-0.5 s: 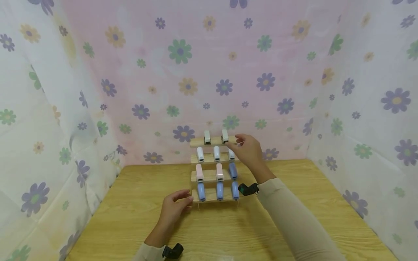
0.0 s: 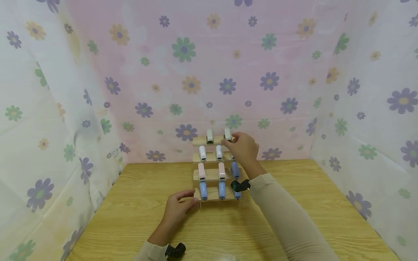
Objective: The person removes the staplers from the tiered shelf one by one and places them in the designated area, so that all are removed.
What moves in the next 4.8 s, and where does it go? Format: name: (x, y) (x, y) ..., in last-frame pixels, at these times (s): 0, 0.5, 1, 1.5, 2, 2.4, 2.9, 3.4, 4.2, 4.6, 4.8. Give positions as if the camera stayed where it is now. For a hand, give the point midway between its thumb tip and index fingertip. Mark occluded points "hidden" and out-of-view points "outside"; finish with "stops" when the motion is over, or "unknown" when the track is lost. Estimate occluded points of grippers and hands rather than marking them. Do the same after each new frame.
pale green mini stapler: (228, 135) (227, 135) (228, 134) (227, 135) (233, 134) (242, 135) (249, 143) (252, 151) (255, 170) (257, 175) (258, 176)
right hand: (230, 138) (230, 138) (230, 138) (231, 140) (237, 138) (248, 139) (255, 148) (259, 157) (261, 175) (263, 180) (263, 182)

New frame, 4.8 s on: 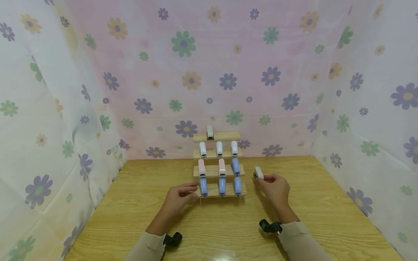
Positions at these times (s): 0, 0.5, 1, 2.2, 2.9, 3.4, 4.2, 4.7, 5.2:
right hand: (264, 179) (263, 183) (263, 185) (262, 185) (263, 184) (262, 177) (257, 161) (249, 151) (239, 140)

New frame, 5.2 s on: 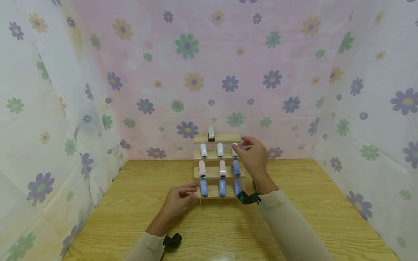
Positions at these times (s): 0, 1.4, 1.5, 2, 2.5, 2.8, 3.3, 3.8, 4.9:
pale green mini stapler: (211, 134) (211, 133) (211, 133) (212, 133) (213, 133) (213, 134) (216, 133) (221, 138) (239, 148)
right hand: (240, 141) (216, 138) (216, 139) (216, 140) (217, 137) (217, 138) (220, 137) (226, 142) (244, 155)

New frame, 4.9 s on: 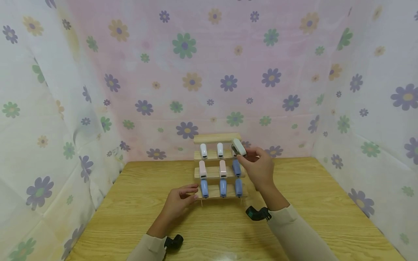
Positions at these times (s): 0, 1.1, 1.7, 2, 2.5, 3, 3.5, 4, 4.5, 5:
pale green mini stapler: (238, 148) (261, 162) (267, 169) (269, 173) (270, 177) (270, 179) stops
right hand: (244, 154) (266, 170) (273, 175) (275, 179) (275, 182) (276, 185) stops

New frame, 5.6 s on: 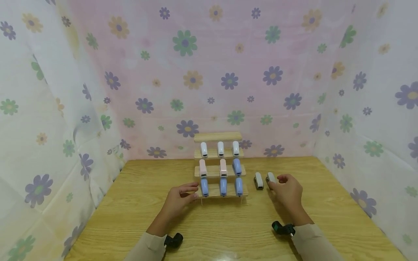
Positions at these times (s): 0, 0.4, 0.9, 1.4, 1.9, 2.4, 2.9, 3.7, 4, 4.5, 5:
white mini stapler: (236, 149) (236, 149) (236, 149) (236, 149) (236, 149) (235, 147) (235, 147) (235, 147) (236, 147) (240, 148) (251, 152)
right hand: (277, 182) (273, 173) (263, 162) (253, 151) (243, 147) (237, 146) (237, 146) (238, 147) (240, 147) (245, 149) (256, 153)

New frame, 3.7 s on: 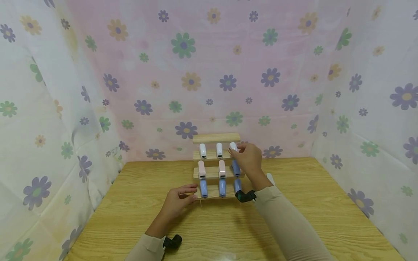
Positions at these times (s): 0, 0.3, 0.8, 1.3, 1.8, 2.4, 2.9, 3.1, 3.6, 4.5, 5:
white mini stapler: (233, 148) (234, 148) (239, 149) (250, 153) (257, 157) (268, 163) (276, 169) (279, 170) (281, 176) (282, 179) (282, 180)
right hand: (237, 148) (239, 148) (244, 150) (255, 154) (263, 158) (274, 165) (282, 170) (285, 173) (287, 178) (288, 182) (288, 183)

